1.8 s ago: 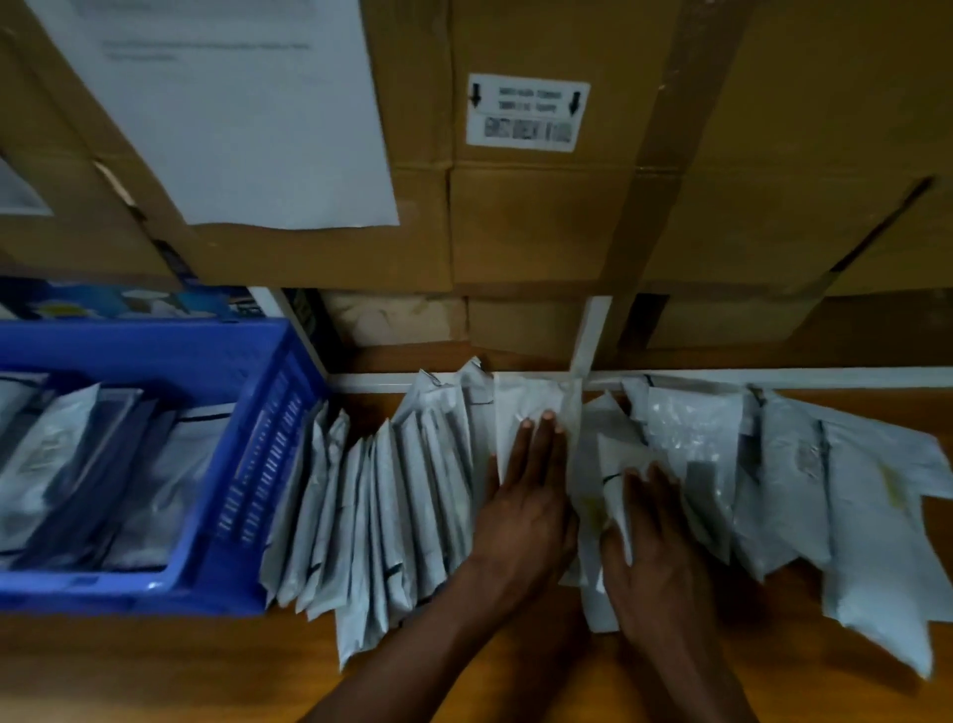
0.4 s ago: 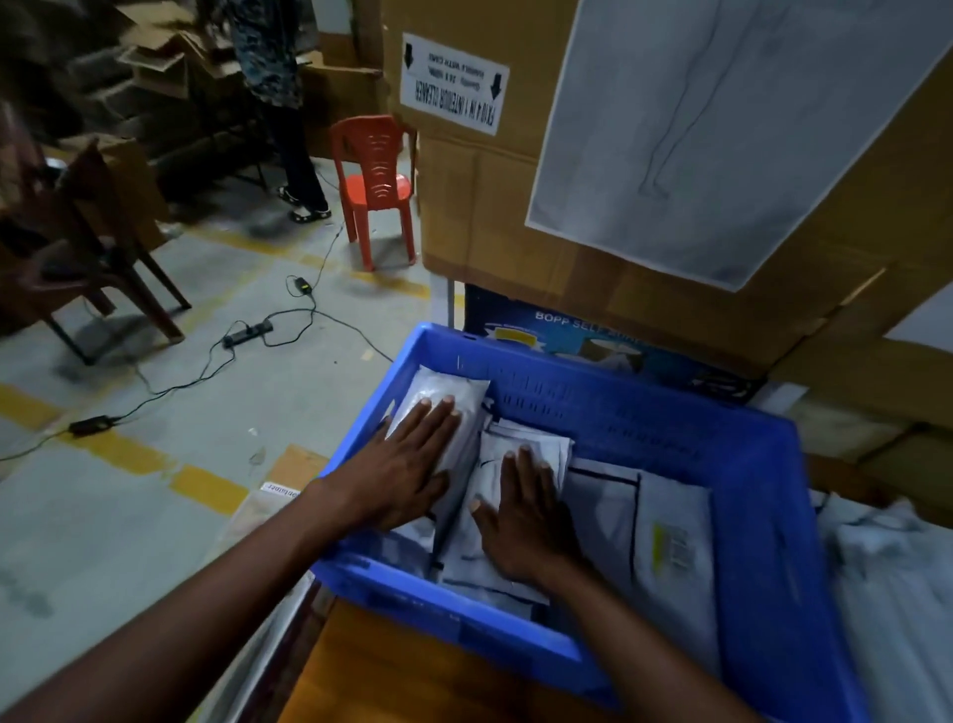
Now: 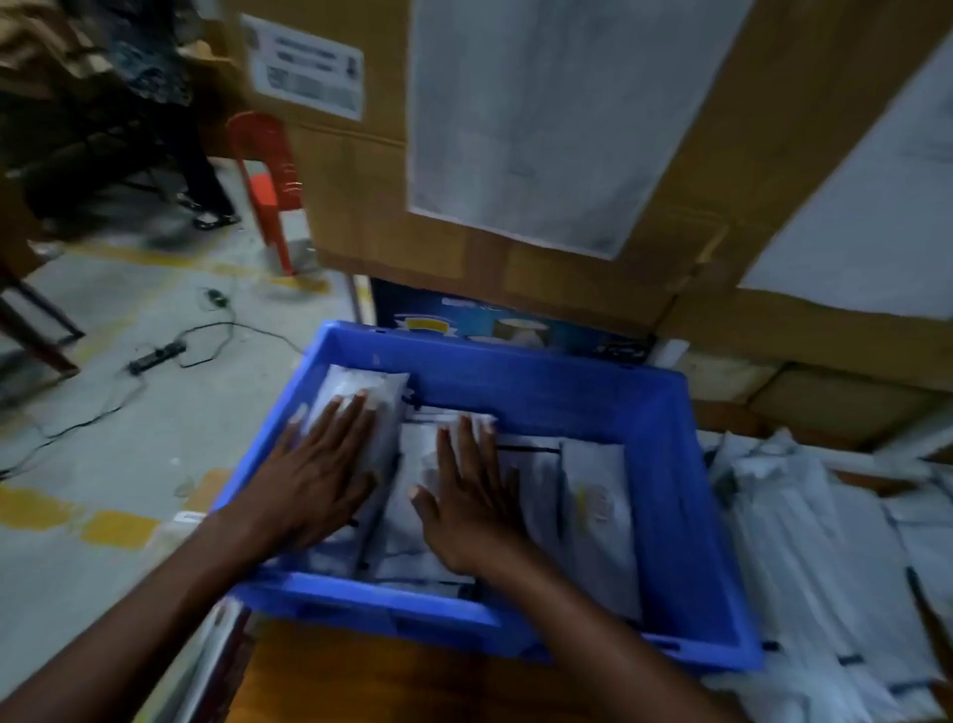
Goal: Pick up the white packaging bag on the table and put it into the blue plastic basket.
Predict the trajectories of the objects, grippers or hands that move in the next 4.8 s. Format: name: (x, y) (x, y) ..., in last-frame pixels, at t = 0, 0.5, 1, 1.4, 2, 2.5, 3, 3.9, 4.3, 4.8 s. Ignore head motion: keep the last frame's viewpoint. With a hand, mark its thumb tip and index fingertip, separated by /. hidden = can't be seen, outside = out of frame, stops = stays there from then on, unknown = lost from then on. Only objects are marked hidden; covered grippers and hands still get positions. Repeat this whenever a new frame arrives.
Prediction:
glossy white packaging bag: (882, 574) (882, 574) (882, 574) (895, 577) (939, 615) outside (752, 417) (343, 438) (342, 446) (353, 433)
white packaging bag with yellow mark: outside outside outside outside outside outside (914, 481) (425, 482) (419, 486) (413, 465)
left hand: (376, 471)/(366, 418) (660, 472)/(626, 389) outside/(951, 533) outside/(898, 557) outside outside (792, 478)/(763, 380) (356, 461)/(350, 410) (363, 454)/(352, 404) (578, 439)/(532, 373)
right hand: (412, 483)/(441, 422) (772, 501)/(796, 438) outside outside outside outside (899, 507)/(881, 439) (380, 493)/(417, 448) (393, 483)/(431, 423) (686, 481)/(711, 417)

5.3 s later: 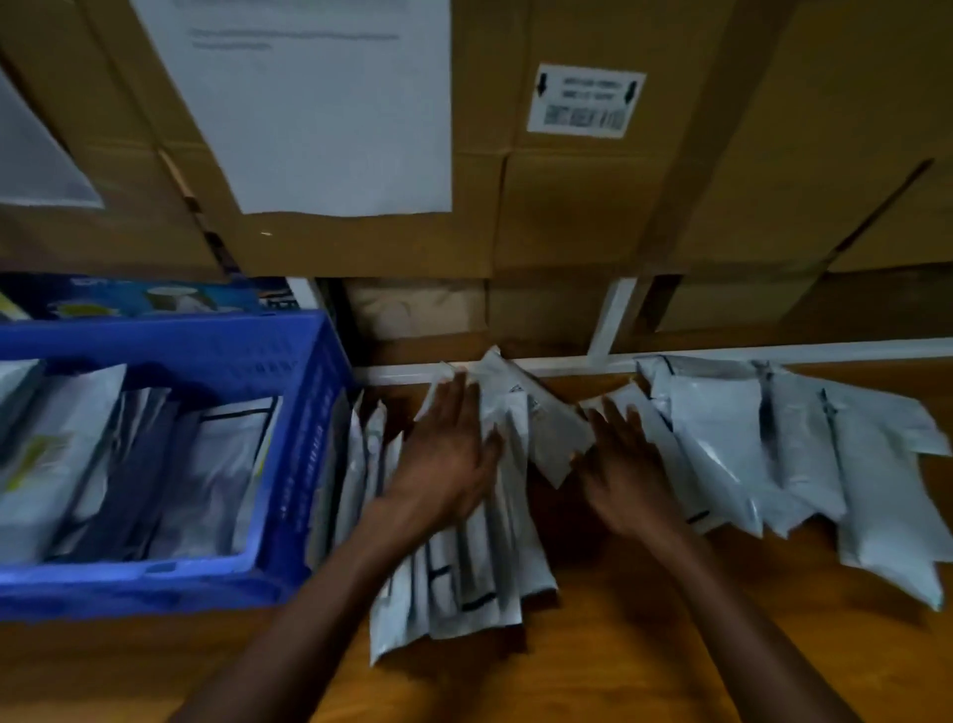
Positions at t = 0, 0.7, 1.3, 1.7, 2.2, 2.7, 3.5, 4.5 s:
white packaging bag with printed code: (536, 417) (541, 437) (567, 467) (572, 466) (579, 464) (547, 374) (125, 372) (206, 466)
white packaging bag with black stripe: (652, 455) (644, 456) (650, 495) (659, 503) (672, 507) (655, 450) (226, 399) (278, 453)
left hand: (500, 423)/(472, 375) (596, 492)/(580, 475) (609, 496)/(592, 445) (632, 522)/(605, 461) (632, 520)/(601, 473) (586, 436)/(563, 358) (129, 416)/(126, 342) (215, 474)/(202, 450)
right hand: (574, 453)/(588, 404) (634, 487)/(654, 439) (625, 526)/(644, 484) (640, 540)/(656, 487) (673, 523)/(674, 488) (641, 476)/(658, 438) (181, 400)/(212, 352) (215, 487)/(264, 427)

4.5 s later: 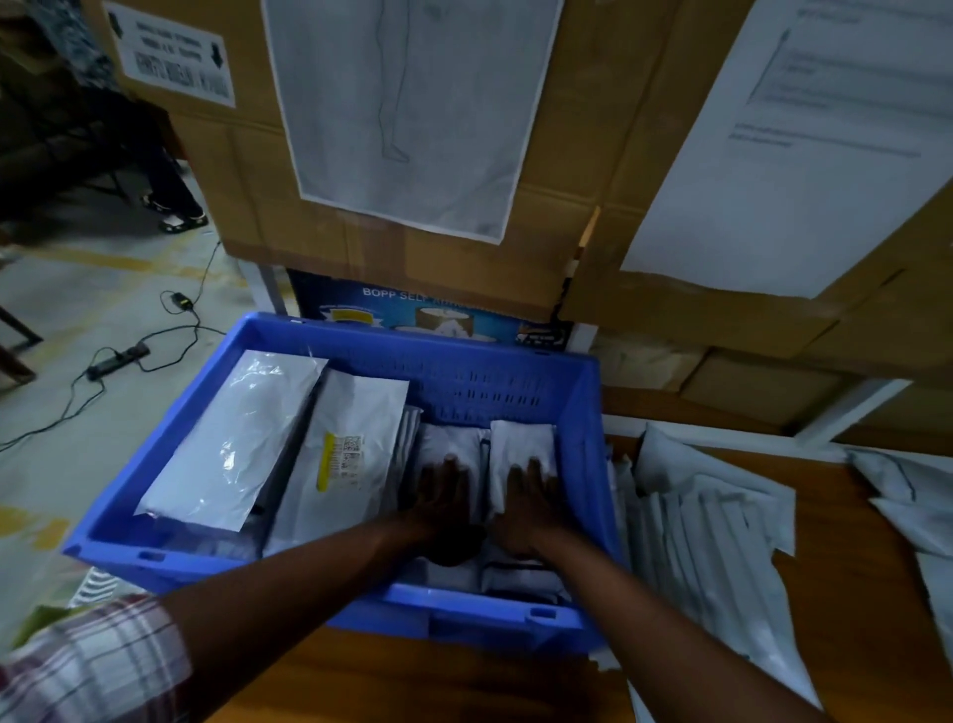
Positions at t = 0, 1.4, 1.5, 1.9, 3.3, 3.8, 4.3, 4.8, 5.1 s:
white packaging bag with black stripe: (523, 489) hidden hidden hidden hidden hidden hidden (556, 500) (556, 500)
white packaging bag with black stripe: hidden (811, 595) (811, 595) (811, 604) (833, 627) (858, 632) (943, 588) (711, 445) (466, 419)
glossy white packaging bag: hidden outside outside outside outside outside outside (872, 490) (588, 412)
left hand: (477, 503)/(444, 471) (830, 644)/(792, 581) (843, 642)/(801, 575) (852, 640)/(810, 570) (866, 631)/(834, 573) (880, 633)/(862, 572) (924, 581)/(923, 523) (689, 455)/(710, 371) (456, 413)/(478, 352)
right hand: (485, 517)/(517, 462) outside (940, 663)/outside (910, 660)/(925, 608) (927, 682)/(913, 633) outside/(950, 635) outside (900, 505)/(865, 456) (584, 409)/(583, 377)

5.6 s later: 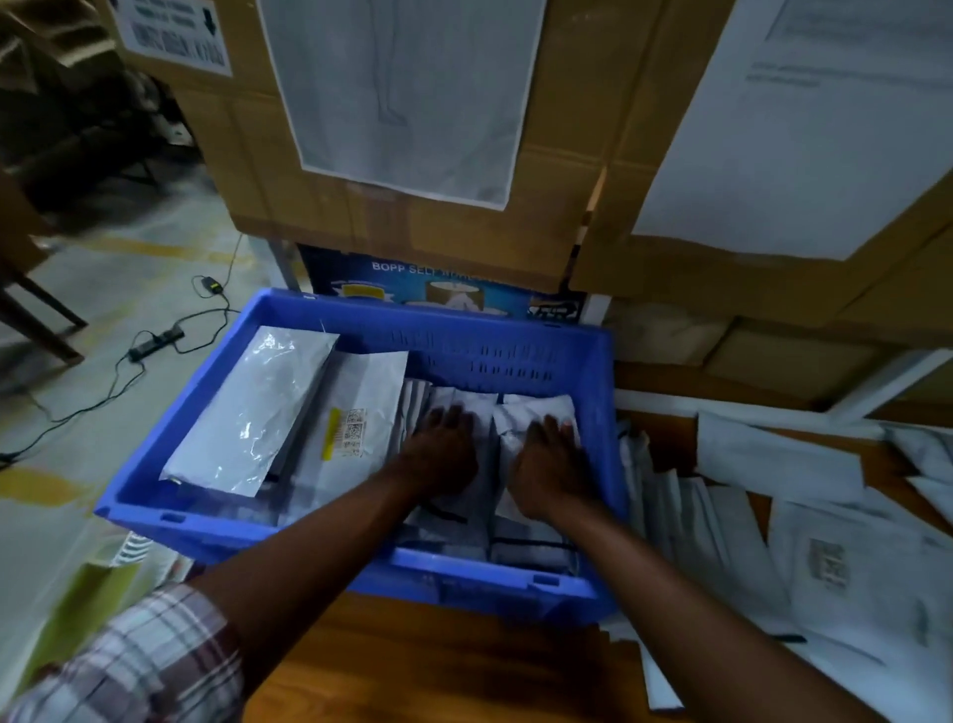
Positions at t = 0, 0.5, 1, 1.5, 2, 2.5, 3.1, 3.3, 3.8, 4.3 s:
white packaging bag with printed code: (831, 574) (831, 574) (829, 584) (827, 592) (842, 584) (849, 592) (841, 590) (833, 588) (882, 548) (831, 405)
white packaging bag with printed code: hidden (918, 619) (919, 625) (920, 630) outside outside outside (949, 636) outside outside
left hand: (468, 446)/(463, 414) (467, 441)/(455, 414) (781, 512)/(766, 448) (857, 631)/(833, 570) (887, 632)/(865, 562) (929, 632)/(857, 556) (882, 634)/(873, 564) (878, 637)/(856, 566) (920, 610)/(901, 545) (870, 452)/(847, 383)
right hand: (521, 462)/(540, 423) (525, 473)/(547, 402) (833, 530)/(850, 484) (927, 650)/(922, 602) (925, 643)/(930, 581) (930, 668)/(942, 607) (929, 665)/(928, 615) (939, 670)/(921, 620) outside outside

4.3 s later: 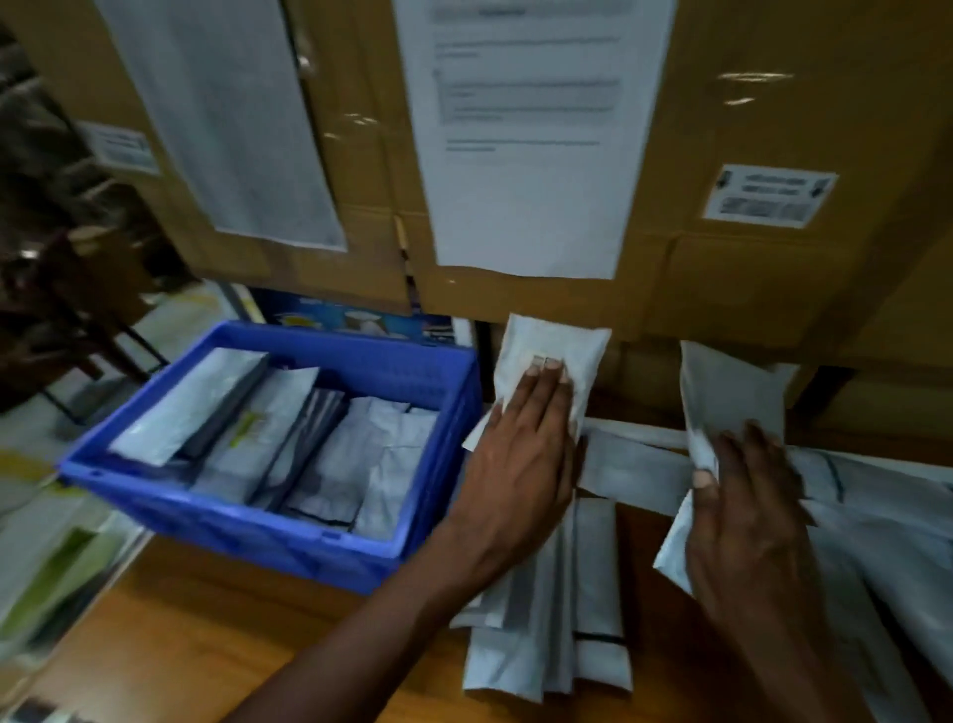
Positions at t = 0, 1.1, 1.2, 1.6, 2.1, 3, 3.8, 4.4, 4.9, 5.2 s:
white packaging bag with printed code: (539, 391) (349, 459) (338, 462) stops
white packaging bag with printed code: (730, 462) (397, 466) stops
white packaging bag with black stripe: (577, 522) (577, 522) (577, 522) (577, 522) (577, 522) (577, 522) (568, 539) (533, 534) (542, 503) (557, 504)
white packaging bag: hidden hidden hidden hidden hidden hidden (691, 608) (690, 610) (714, 623) (717, 627)
white packaging bag with black stripe: hidden hidden hidden hidden hidden (564, 532) (592, 572) stops
long white packaging bag with printed code: (875, 682) (875, 682) (875, 682) (875, 682) (875, 682) (875, 682) (900, 678) stops
right hand: (713, 484)/(728, 451) (384, 469)/(402, 453) (385, 483)/(404, 462) (379, 476)/(389, 422) (501, 538)/(527, 501) (687, 624)/(701, 572) (663, 638)/(663, 586) (650, 636)/(657, 584) (694, 610)/(696, 587) (685, 629)/(701, 585)

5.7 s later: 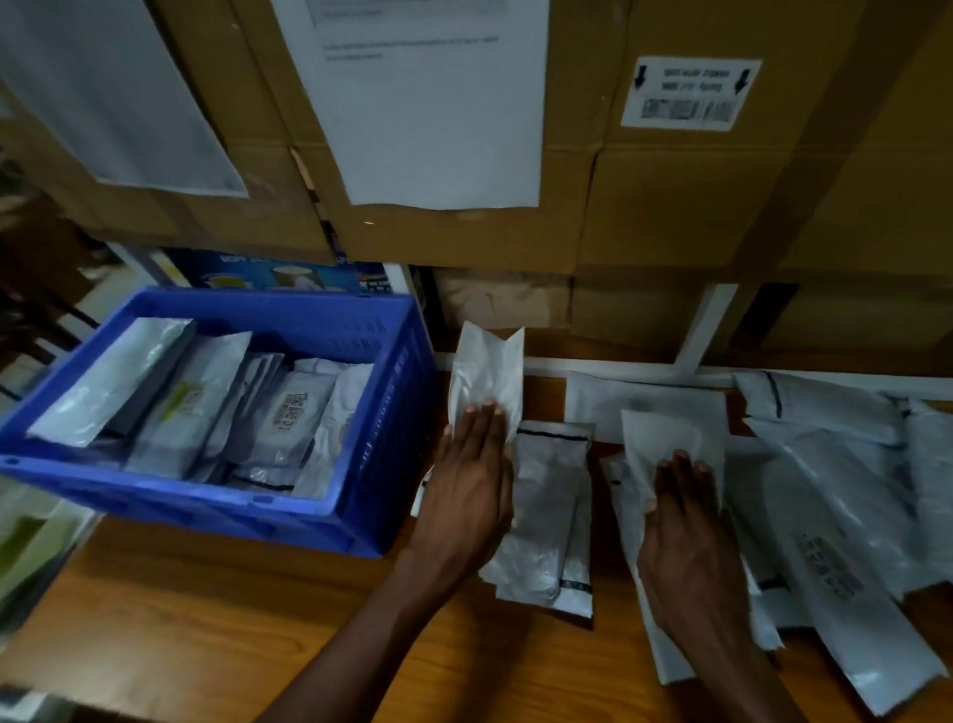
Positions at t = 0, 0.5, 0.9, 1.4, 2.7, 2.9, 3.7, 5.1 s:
white packaging bag with black stripe: (479, 410) (237, 298) (252, 350) (286, 412) (274, 414) stops
white packaging bag: (682, 522) (375, 331) (289, 372) (335, 429) (327, 429) stops
white packaging bag with black stripe: (543, 507) (543, 507) (543, 507) (543, 507) (544, 504) (532, 503) (539, 504) (218, 312)
white packaging bag: hidden hidden hidden hidden (661, 563) (667, 564) (661, 560) (309, 376)
left hand: (506, 448)/(498, 402) (254, 334)/(257, 293) (253, 378)/(272, 351) (302, 439)/(311, 390) (573, 507)/(557, 452) (575, 533)/(557, 479) (586, 543)/(563, 480) (211, 337)/(212, 296)
right hand: (657, 517)/(668, 483) (363, 349)/(389, 303) (273, 368)/(308, 336) (316, 440)/(346, 398) (628, 535)/(641, 485) (629, 574)/(651, 509) (625, 568)/(647, 513) (276, 366)/(311, 309)

